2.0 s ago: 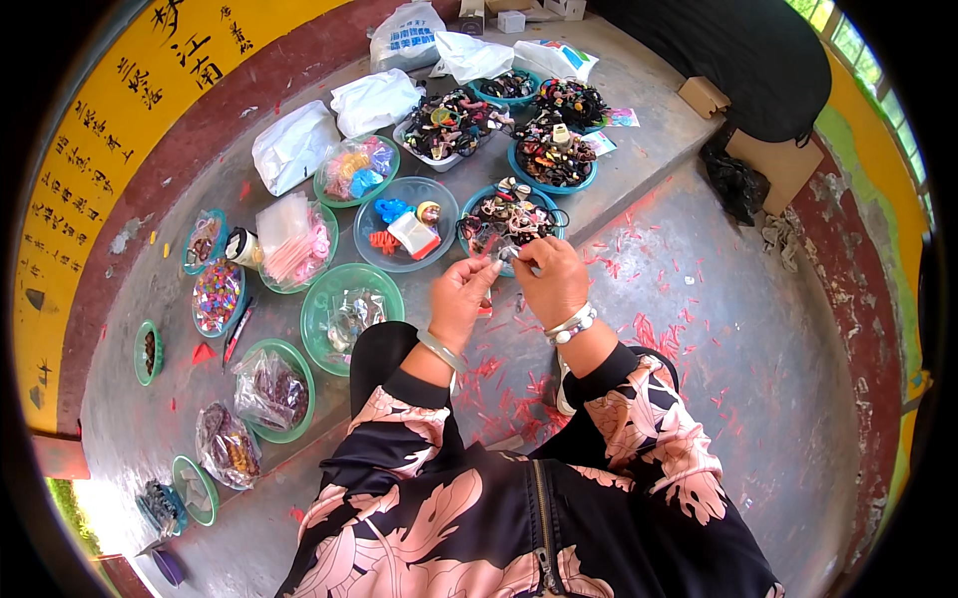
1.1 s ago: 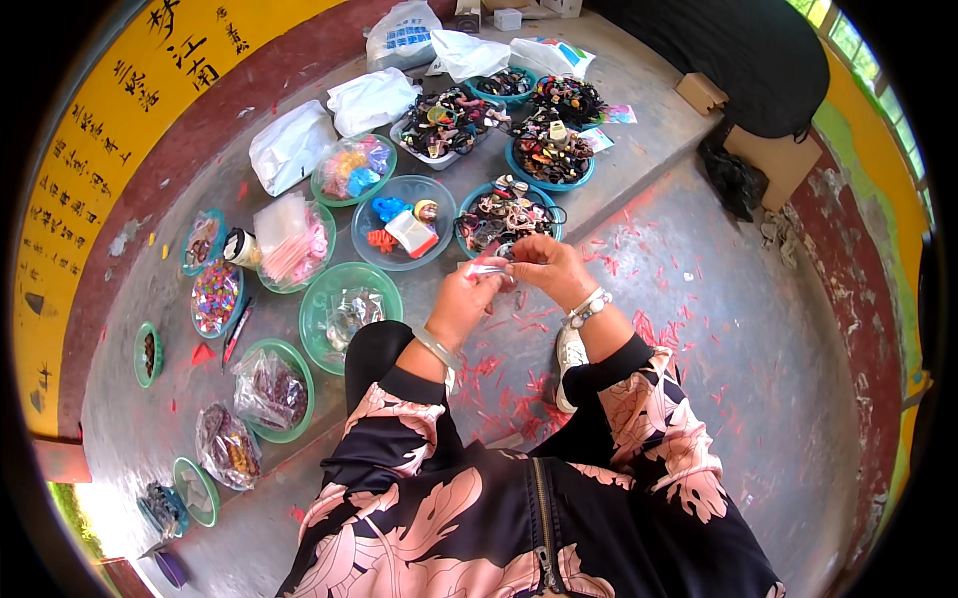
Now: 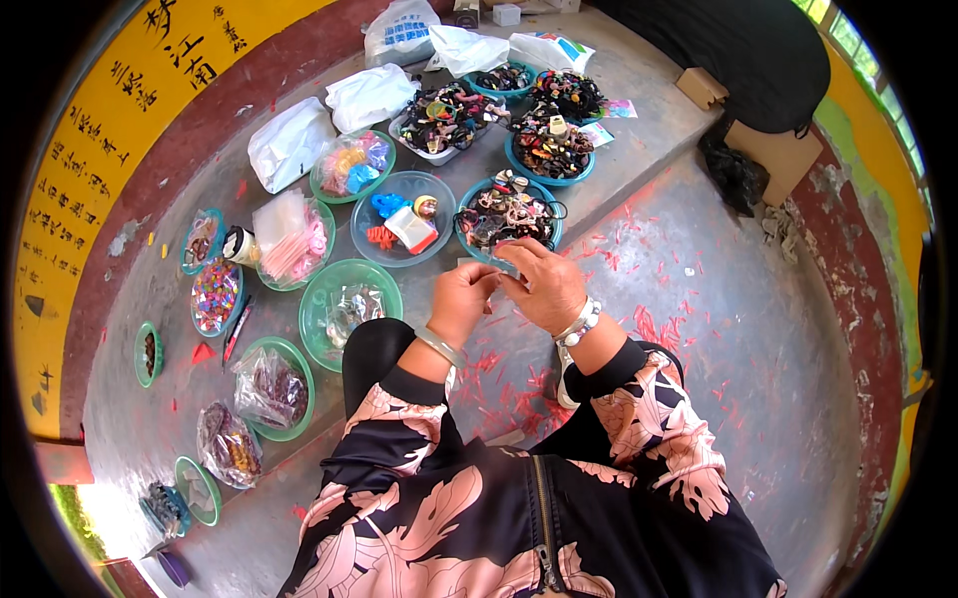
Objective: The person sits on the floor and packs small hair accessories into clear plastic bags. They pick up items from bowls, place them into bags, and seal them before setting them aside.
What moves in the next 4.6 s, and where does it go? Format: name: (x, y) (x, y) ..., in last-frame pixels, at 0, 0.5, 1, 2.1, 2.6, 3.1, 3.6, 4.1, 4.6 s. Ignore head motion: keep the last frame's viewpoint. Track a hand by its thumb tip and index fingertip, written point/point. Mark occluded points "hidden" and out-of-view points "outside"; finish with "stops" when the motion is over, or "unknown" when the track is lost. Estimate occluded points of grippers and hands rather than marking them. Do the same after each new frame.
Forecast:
small clear plastic bag: (494, 263) (502, 266) (505, 290) (485, 297) (480, 289) (462, 243) (452, 235) (475, 244) (482, 253)
black hair tie with pink disc: hidden (526, 246) (526, 246) (526, 246) (526, 246) (526, 246) (519, 250) (554, 181) (538, 243)
left hand: (498, 274)/(501, 274) (507, 287)/(510, 285) (505, 301)/(515, 289) (486, 281)/(489, 270) (477, 271)/(478, 269) (451, 242)/(458, 243) (450, 235)/(457, 239) (469, 244)/(473, 247) (477, 252)/(478, 256)
right hand: (509, 271)/(505, 252) (517, 273)/(513, 264) (513, 300)/(513, 296) (513, 315)/(493, 302) (502, 310)/(482, 303) (544, 239)/(545, 244) (531, 258)/(541, 260) (581, 198)/(580, 194) (562, 258)/(566, 246)

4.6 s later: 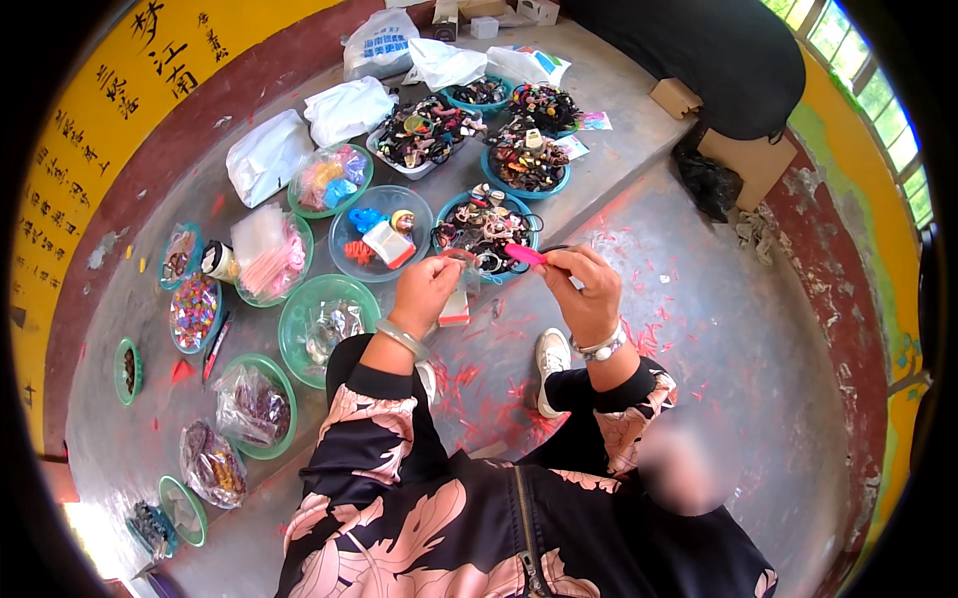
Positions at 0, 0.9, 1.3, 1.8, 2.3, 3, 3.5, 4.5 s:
small clear plastic bag: (463, 266) (486, 292) (494, 300) (498, 306) (491, 285) (490, 281) stops
black hair tie with pink disc: (527, 256) (494, 287) (500, 299) (500, 308) (488, 294) stops
left hand: (457, 265)/(458, 270) (481, 285)/(485, 279) (482, 293)/(489, 295) (495, 295)/(503, 295) (482, 275)/(497, 274) (467, 259)/(488, 259) (476, 262)/(492, 266) (467, 263)/(482, 261)
right hand: (543, 269)/(547, 257) (514, 283)/(513, 282) (514, 294)/(514, 291) (512, 302)/(511, 296) (524, 269)/(523, 256) (501, 274)/(499, 271) (509, 265)/(508, 264) (504, 262)/(501, 268)

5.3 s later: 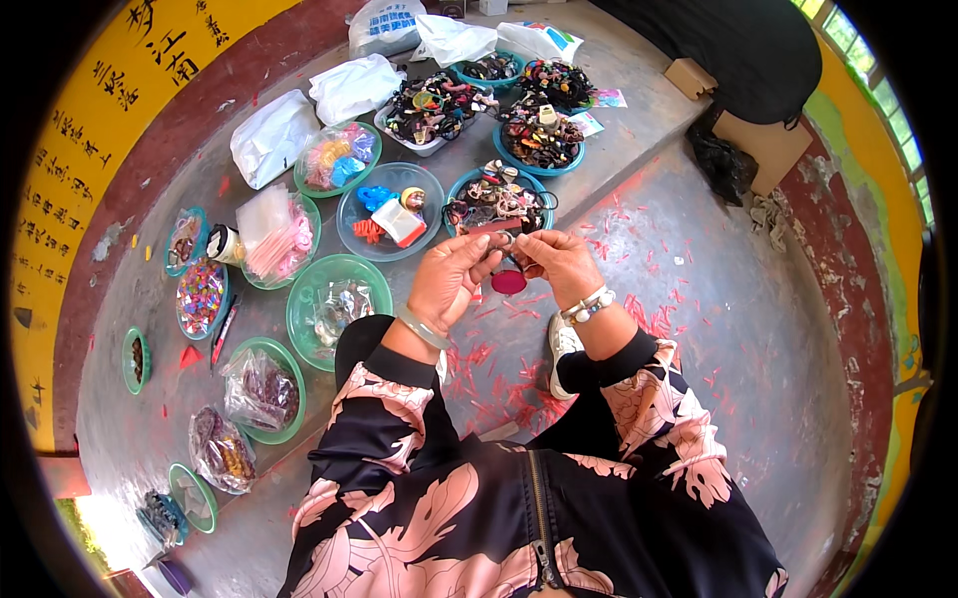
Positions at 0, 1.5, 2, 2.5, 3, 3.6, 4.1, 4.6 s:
small clear plastic bag: (503, 257) (506, 283) (507, 283) (507, 283) (506, 284) (511, 273) (497, 264) (500, 263)
thin red peel-off strip: hidden hidden hidden hidden hidden hidden (562, 237) (631, 242)
left hand: (479, 239)/(496, 237) (503, 271)/(509, 272) (507, 278)/(514, 270) (502, 276)/(513, 269) (502, 277)/(512, 271) (507, 267)/(520, 263) (484, 250)/(502, 251) (481, 249)/(497, 248)
right hand: (523, 237)/(518, 244) (512, 271)/(516, 270) (512, 275)/(518, 273) (515, 271)/(518, 269) (514, 274)/(518, 272) (527, 257)/(522, 252) (583, 215)/(578, 213) (643, 231)/(641, 231)

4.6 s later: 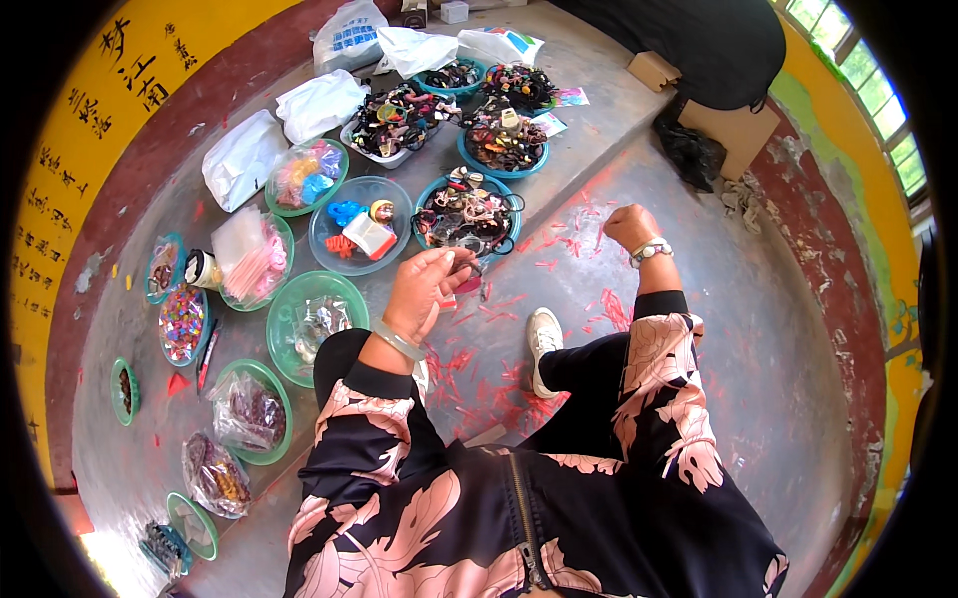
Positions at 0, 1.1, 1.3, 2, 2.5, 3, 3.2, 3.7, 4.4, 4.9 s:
small clear plastic bag: (469, 268) (471, 264) (476, 266) (479, 273) (483, 276) (481, 274) (478, 271) (479, 270) (477, 255) (489, 274)
black hair tie with pink disc: (469, 280) (476, 279) (481, 278) (483, 288) (486, 289) (484, 287) (481, 284) (482, 281) (483, 260) (501, 287)
left hand: (449, 255)/(464, 253) (449, 251)/(467, 249) (451, 252)/(470, 247) (461, 256)/(474, 254) (453, 258)/(472, 253) (460, 259)/(473, 255) (454, 255)/(467, 254) (460, 257)/(471, 255) stops
right hand: (611, 225)/(609, 224) (526, 245)/(519, 231) (495, 259)/(490, 246) (491, 257)/(483, 248) (497, 259)/(484, 256) (497, 261)/(482, 259) (497, 250)/(482, 239) (484, 255)/(483, 252) (493, 253)/(490, 252) (503, 233)/(496, 240)

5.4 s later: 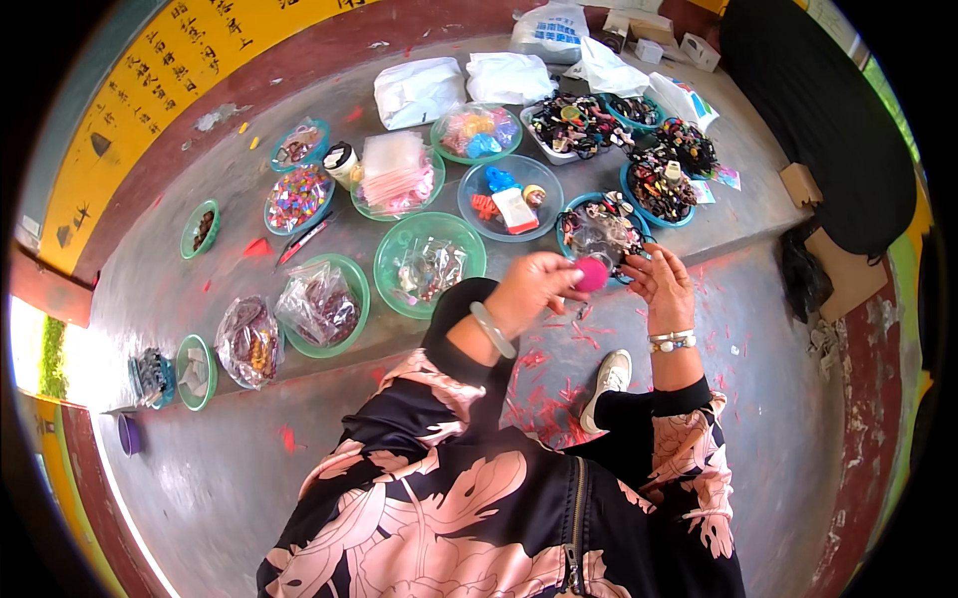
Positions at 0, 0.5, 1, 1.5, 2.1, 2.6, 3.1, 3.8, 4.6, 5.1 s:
small clear plastic bag: (594, 256) (420, 281) (428, 253) stops
black hair tie with pink disc: (590, 272) (425, 288) (430, 257) stops
stack of clear bags with red edge: (515, 211) (515, 211) (515, 211) (515, 211) (515, 211) (519, 212) (516, 195) (585, 287) stops
left hand: (577, 274)/(583, 273) (421, 293)/(425, 292) (416, 282)/(423, 283) (430, 204)/(440, 214) (520, 204)/(514, 209) (505, 218)/(499, 220) (508, 194)/(509, 197) (580, 283)/(587, 267) (576, 279)/(582, 271) (575, 275)/(583, 272)
right hand: (658, 253)/(647, 248) (638, 270)/(628, 267) (627, 271)/(617, 269) (661, 257)/(650, 255) (647, 258)/(634, 260) (638, 258)/(625, 260) (609, 255)/(597, 260) (602, 266)/(603, 272) (606, 268)/(614, 271) (602, 269)/(614, 279)

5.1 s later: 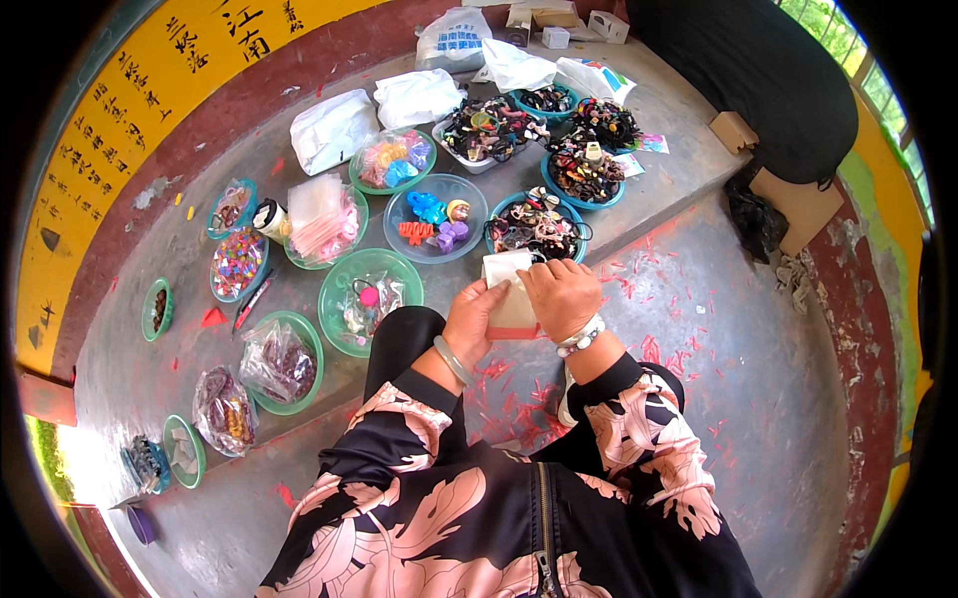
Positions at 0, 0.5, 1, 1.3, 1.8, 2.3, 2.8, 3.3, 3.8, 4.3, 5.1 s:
stack of clear bags with red edge: (510, 295) (514, 298) (519, 295) (519, 309) (525, 308) (515, 295) (466, 233) (444, 226) stops
small clear plastic bag: hidden hidden hidden (522, 277) (530, 278) (579, 233) (596, 230) (552, 214) (490, 236) (526, 250) (544, 246)
left hand: (503, 285)/(511, 279) (509, 288)/(517, 281) (519, 294)/(525, 281) (521, 298)/(528, 287) (527, 303)/(532, 288) (513, 298)/(516, 283) (460, 231)/(454, 223) (482, 202)/(505, 218) (485, 242)/(499, 244) (514, 262)/(522, 266) (527, 272)/(517, 254)
right hand: (526, 273)/(540, 280) (531, 278)/(532, 271) (539, 270)/(538, 266) (540, 266)/(543, 264) (558, 254)/(559, 256) (611, 227)/(604, 229) (605, 230)/(598, 234) (576, 242)/(573, 235) (535, 280)/(533, 253) (535, 271)/(533, 266) (549, 257)/(541, 254)

